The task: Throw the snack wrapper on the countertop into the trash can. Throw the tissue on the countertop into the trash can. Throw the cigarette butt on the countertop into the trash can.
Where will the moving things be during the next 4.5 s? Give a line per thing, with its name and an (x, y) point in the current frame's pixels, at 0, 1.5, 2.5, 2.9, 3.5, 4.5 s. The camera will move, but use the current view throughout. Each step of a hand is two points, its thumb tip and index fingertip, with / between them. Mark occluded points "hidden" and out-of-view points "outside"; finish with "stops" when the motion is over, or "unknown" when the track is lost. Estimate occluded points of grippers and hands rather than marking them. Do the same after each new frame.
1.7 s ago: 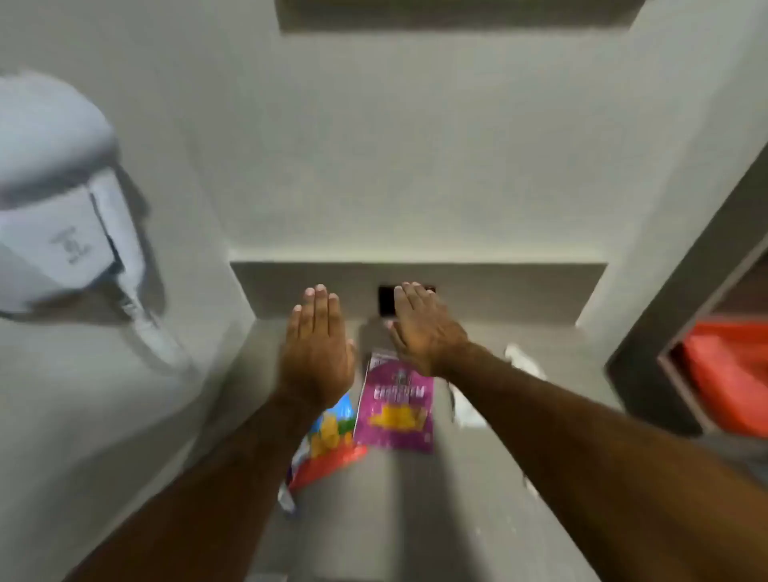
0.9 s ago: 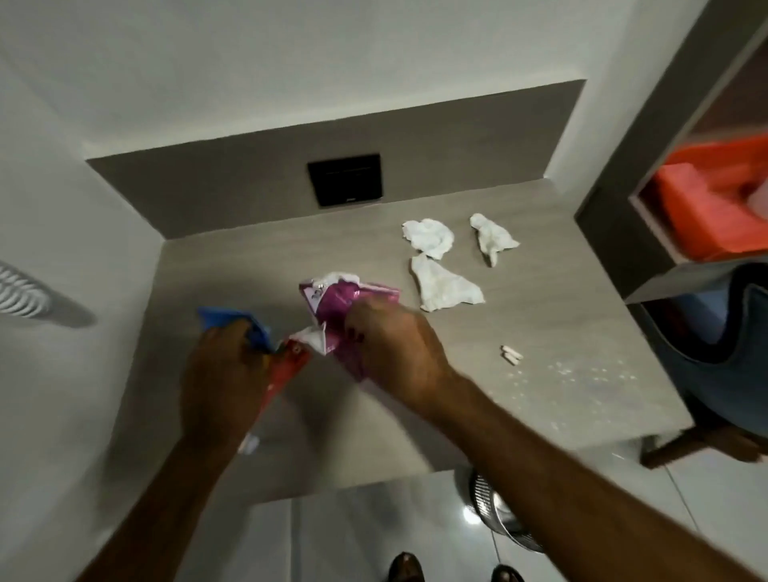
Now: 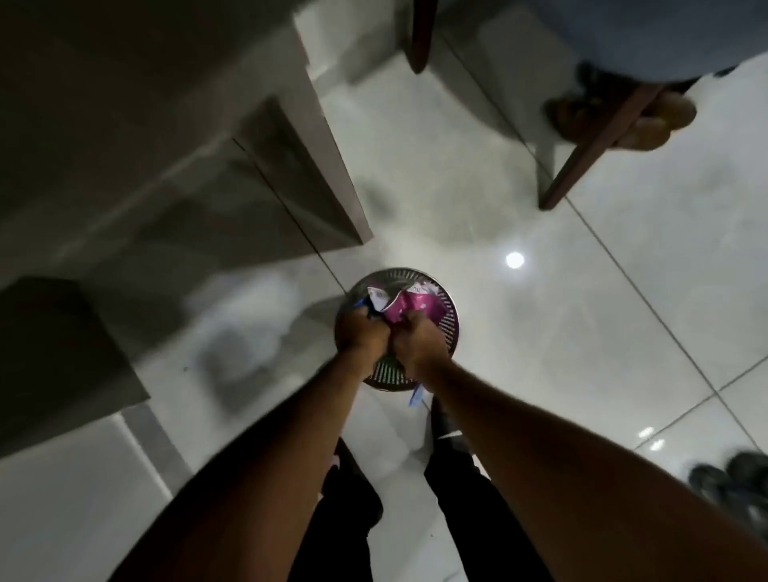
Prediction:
blue and red snack wrapper: (361, 304) hidden (360, 330) stops
purple snack wrapper: (414, 304) (409, 327) stops
bunch of white tissues: hidden outside (390, 338) (394, 312) (377, 318) (377, 318)

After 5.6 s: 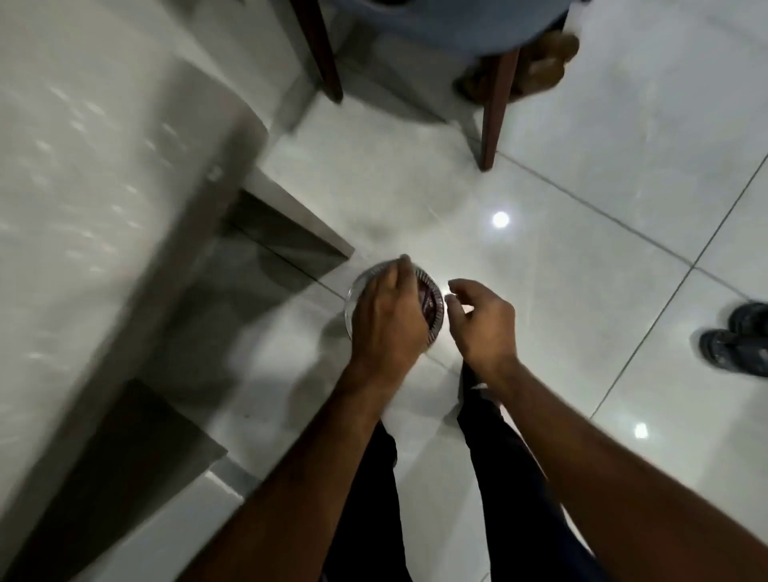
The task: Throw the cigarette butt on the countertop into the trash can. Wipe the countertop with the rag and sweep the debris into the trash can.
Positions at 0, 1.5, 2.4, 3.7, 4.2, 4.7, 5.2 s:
pink-red rag: hidden hidden (439, 289) outside hidden outside (87, 551)
metal mesh trash can: (396, 307) (396, 307) (394, 313) (231, 467) (218, 560) outside (280, 490)
left hand: (413, 295)/(400, 261) outside (385, 353)/(375, 381) (236, 532)/(251, 487) outside/(236, 558) outside (238, 544)/(262, 499)
right hand: (452, 298)/(447, 289) outside (445, 312)/(446, 280) (38, 164)/(11, 94) outside outside (262, 489)/(255, 419)

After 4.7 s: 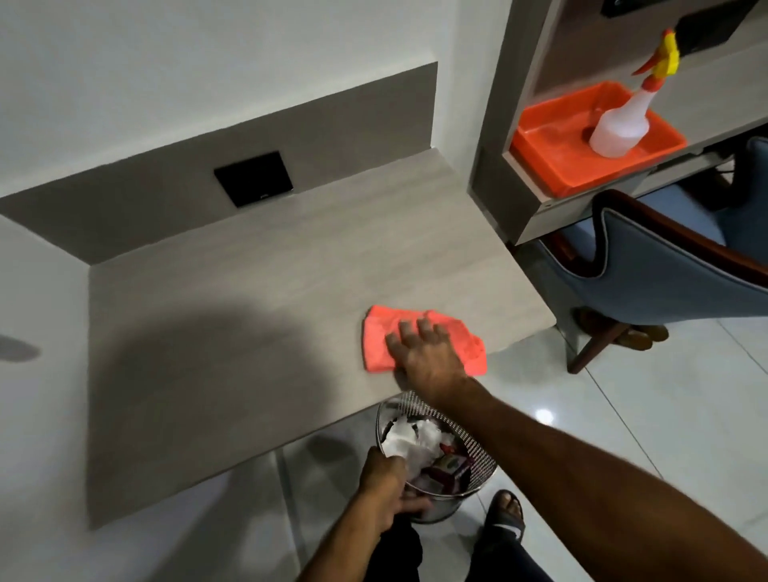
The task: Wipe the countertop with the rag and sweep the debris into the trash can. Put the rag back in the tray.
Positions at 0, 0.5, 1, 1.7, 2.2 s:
pink-red rag: (420, 340) (505, 408) (509, 434) (571, 411) (718, 236)
metal mesh trash can: (434, 454) (470, 448) (488, 443) (549, 444) (549, 444)
left hand: (419, 461)/(420, 452) (427, 463)/(438, 453) (470, 463)/(475, 456) (566, 401)/(563, 404) (718, 184)/(717, 170)
right hand: (406, 372)/(400, 340) (501, 432)/(491, 410) (510, 457)/(510, 433) (563, 445)/(578, 421) (727, 262)/(657, 263)

